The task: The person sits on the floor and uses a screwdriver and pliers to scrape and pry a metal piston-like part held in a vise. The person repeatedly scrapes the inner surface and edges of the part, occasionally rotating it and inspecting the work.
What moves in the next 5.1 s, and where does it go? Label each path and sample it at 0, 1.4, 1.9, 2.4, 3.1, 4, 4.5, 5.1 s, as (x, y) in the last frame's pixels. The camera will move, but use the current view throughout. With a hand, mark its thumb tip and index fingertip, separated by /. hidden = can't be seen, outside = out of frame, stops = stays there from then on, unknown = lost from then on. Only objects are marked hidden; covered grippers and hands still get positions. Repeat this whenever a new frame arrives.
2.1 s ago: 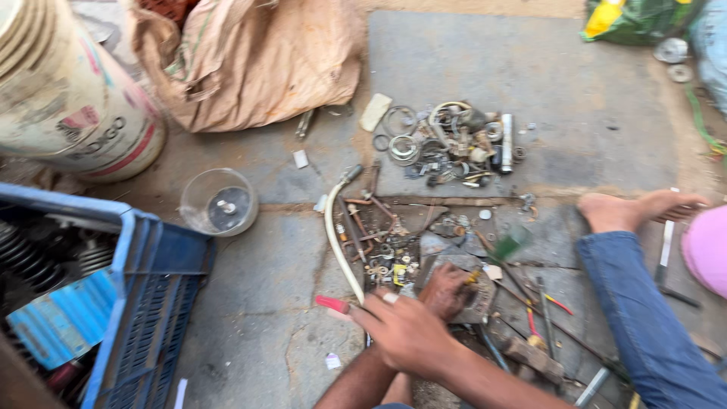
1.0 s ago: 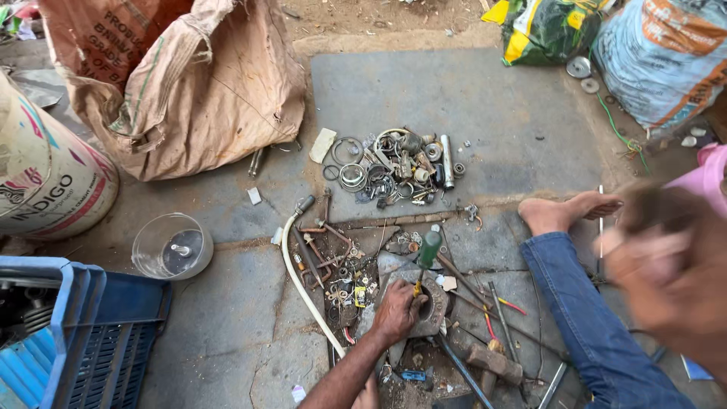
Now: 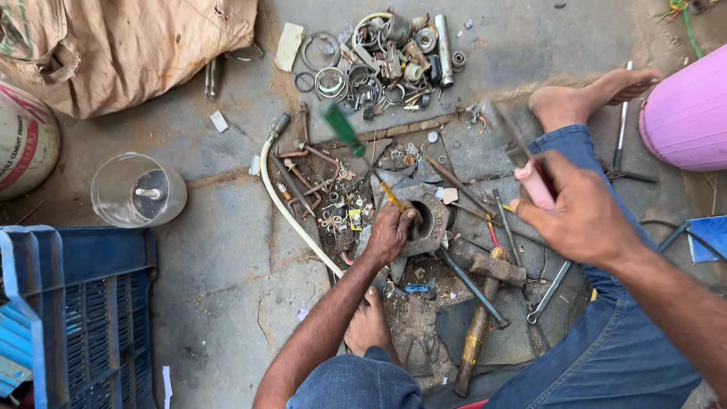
green-handled screwdriver with yellow shaft sleeve: (373, 168) (426, 155) (423, 161) (419, 162) (419, 159) (429, 171) (421, 174) (416, 175)
pliers with red and pink handles: (524, 164) (451, 193) stops
left hand: (414, 211)/(414, 220) (417, 236)/(418, 205) (418, 236)/(420, 212) (417, 238)/(421, 214) (414, 235)/(420, 214) (413, 233)/(415, 205) (413, 232)/(420, 211) (422, 217)/(418, 214)
right hand: (518, 204)/(530, 175) (421, 122)/(428, 74) (433, 125)/(445, 75) (430, 125)/(442, 91) (425, 127)/(433, 80) (429, 151)/(439, 109) (419, 160)/(427, 118) (413, 160)/(416, 118)

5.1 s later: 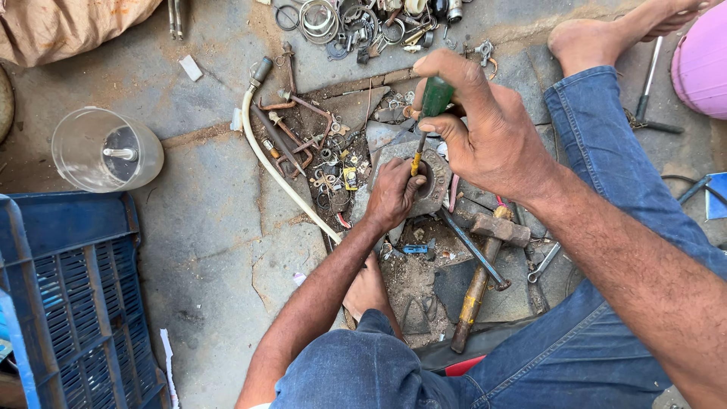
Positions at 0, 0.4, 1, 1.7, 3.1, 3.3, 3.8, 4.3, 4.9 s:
green-handled screwdriver with yellow shaft sleeve: (423, 139) (417, 141) (425, 141) (416, 143) (428, 138) (426, 139) (423, 134) (410, 128) (385, 105)
pliers with red and pink handles: (454, 190) (454, 190) (454, 190) (456, 174) (515, 88) hidden (465, 92) outside outside
right hand: (419, 119)/(423, 64) (409, 125)/(410, 66) (479, 180)/(496, 155) (455, 188)/(463, 180) (598, 23)/outside outside (565, 40)/(559, 26) (580, 8)/outside outside

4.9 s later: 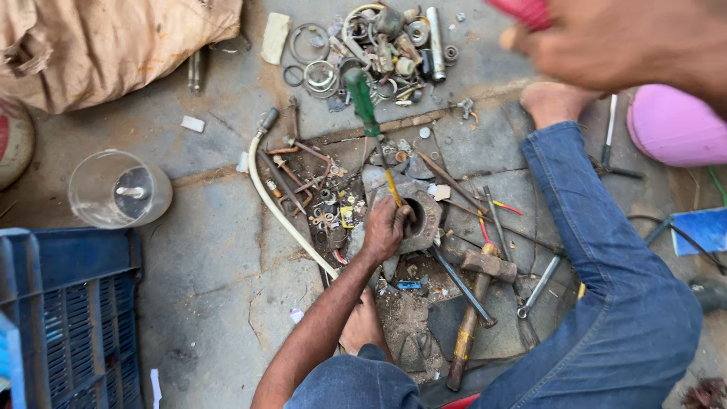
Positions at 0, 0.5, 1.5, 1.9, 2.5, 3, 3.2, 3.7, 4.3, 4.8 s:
green-handled screwdriver with yellow shaft sleeve: (381, 151) (395, 163) (364, 141) (524, 144) (539, 219) (476, 235) (474, 234) (487, 240) (445, 239) (450, 256)
pliers with red and pink handles: (523, 11) outside (487, 188) (515, 225) stops
small grooved metal piston: (403, 216) (406, 219) (403, 212) (495, 260) (514, 229) (536, 258) (548, 269) (509, 249) (410, 172) (405, 155)
left hand: (409, 208)/(406, 213) (416, 213)/(406, 214) (409, 194)/(416, 212) (522, 223)/(513, 260) (562, 260)/(523, 204) (596, 322)/(543, 216) (610, 326)/(562, 219) (584, 285)/(527, 189) (471, 176)/(403, 137) (427, 131)/(399, 152)
right hand: (500, 68)/(514, 42) (471, 76)/(488, 46) (478, 171)/(490, 124) (523, 123)/(524, 90) (545, 283)/(538, 240) (506, 271)/(500, 244) (505, 269)/(498, 244) (533, 298)/(516, 262) (482, 297)/(458, 258) (493, 314)/(462, 273)

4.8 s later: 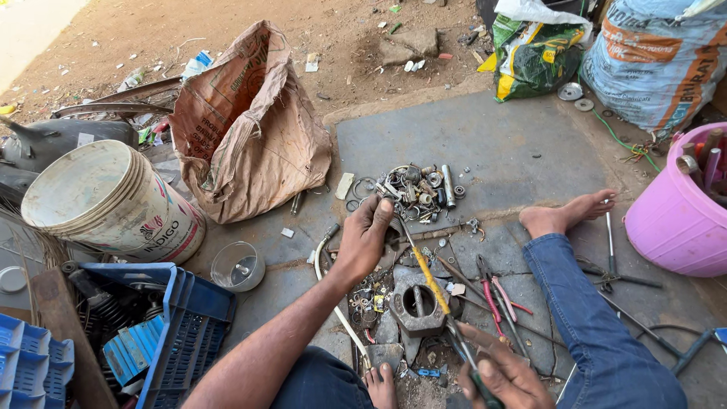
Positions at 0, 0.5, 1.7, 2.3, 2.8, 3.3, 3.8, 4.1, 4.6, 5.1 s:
green-handled screwdriver with yellow shaft sleeve: (448, 314) (409, 308) (421, 321) (463, 328) (475, 316) (400, 320) (423, 318) (436, 313) (395, 317) (369, 315)
small grooved metal piston: (386, 218) (369, 211) (376, 224) (379, 236) (375, 233) (362, 218) (362, 219) (370, 222) (349, 209) (341, 209)
left hand: (389, 201)/(389, 221) (362, 188)/(367, 212) (408, 220)/(381, 222) (406, 239)/(377, 233) (400, 236)/(379, 229) (367, 212)/(368, 208) (375, 214)/(369, 217) (385, 225)/(374, 219) (352, 193)/(353, 215) (343, 184)/(340, 210)
right hand: (485, 367)/(463, 334) (431, 361)/(418, 326) (441, 379)/(432, 337) (518, 386)/(483, 349) (538, 364)/(499, 332) (422, 379)/(414, 342) (460, 372)/(435, 335) (476, 366)/(450, 329) (422, 373)/(409, 337) (374, 367)/(374, 329)

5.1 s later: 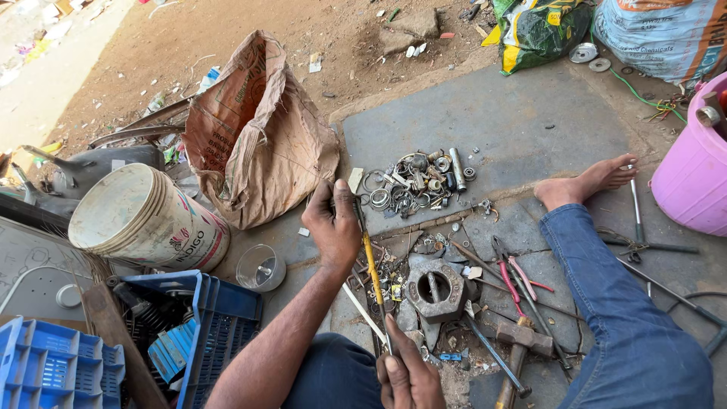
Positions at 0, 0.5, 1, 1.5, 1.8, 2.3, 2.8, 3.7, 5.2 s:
green-handled screwdriver with yellow shaft sleeve: (382, 307) (404, 303) (426, 305) (460, 335) (494, 357) (470, 351) (541, 351) (499, 313) (528, 332)
small grooved metal piston: (341, 206) (348, 208) (368, 213) (392, 233) (404, 248) (411, 249) (414, 267) (409, 233) (422, 267)
left hand: (339, 181)/(340, 206) (360, 190)/(352, 210) (391, 219)/(379, 202) (424, 258)/(405, 220) (433, 290)/(420, 213) (425, 261)/(423, 202) (415, 287)/(437, 215) (428, 255)/(419, 213) (419, 226)/(439, 250)
right hand: (390, 357)/(388, 320) (427, 351)/(412, 316) (448, 355)/(439, 313) (485, 360)/(470, 381) (527, 391)/outside (488, 381)/outside (580, 376)/outside (526, 359)/(521, 364) (560, 364)/(548, 360)

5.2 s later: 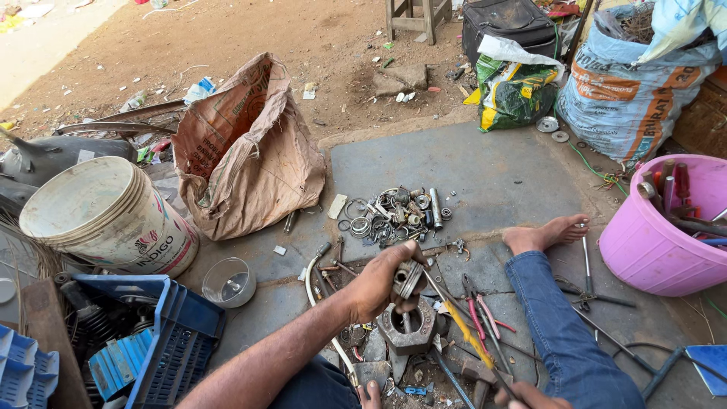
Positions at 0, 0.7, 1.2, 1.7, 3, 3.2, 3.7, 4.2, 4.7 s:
green-handled screwdriver with yellow shaft sleeve: (486, 360) (454, 339) hidden hidden (505, 372) (506, 369) (501, 381) (496, 390) (471, 370)
small grooved metal piston: (407, 279) (406, 253) hidden hidden (418, 276) (417, 275) (414, 280) (417, 279) (422, 281)
left hand: (409, 243)/(422, 266) (394, 228)/(417, 239) unknown
right hand: (512, 392)/(501, 388) (459, 301)/(452, 299) unknown

